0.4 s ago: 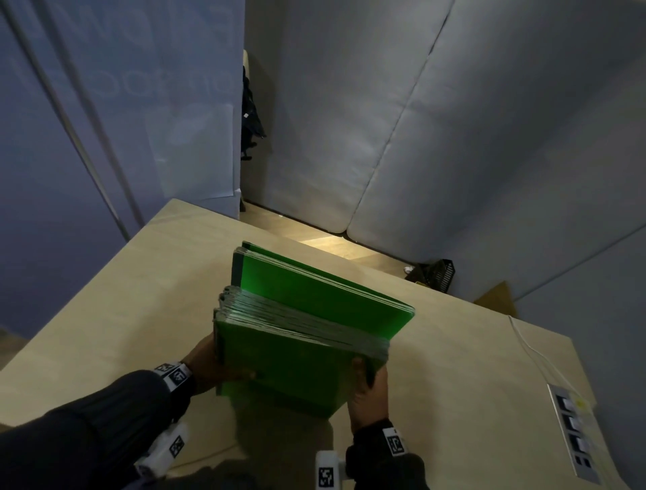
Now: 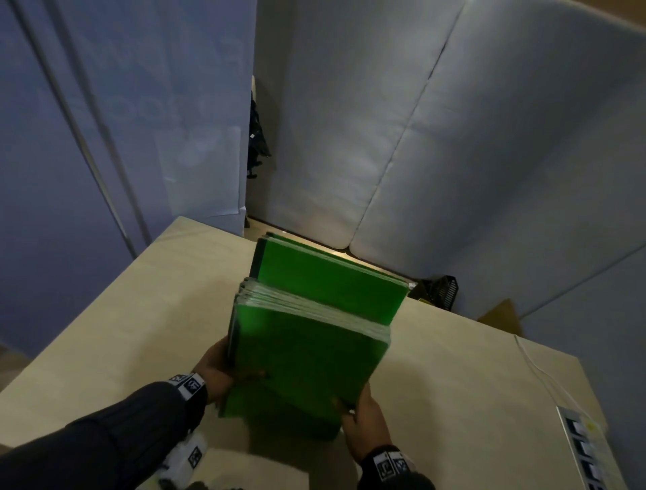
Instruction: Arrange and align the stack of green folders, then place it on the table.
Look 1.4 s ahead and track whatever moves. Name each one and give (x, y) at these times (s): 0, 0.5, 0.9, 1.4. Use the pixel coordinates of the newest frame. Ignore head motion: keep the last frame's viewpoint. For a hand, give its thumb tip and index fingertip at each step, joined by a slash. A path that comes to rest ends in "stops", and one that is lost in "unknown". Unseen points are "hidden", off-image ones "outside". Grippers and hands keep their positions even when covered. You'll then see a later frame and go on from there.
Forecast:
stack of green folders: (306, 341) (237, 381) (231, 379) (238, 366)
left hand: (262, 382)/(259, 342) (217, 373)/(197, 375) (196, 387)/(181, 374) (204, 367)/(187, 351)
right hand: (334, 390)/(344, 368) (272, 417)/(276, 404) (264, 412)/(277, 413) (264, 399)/(275, 402)

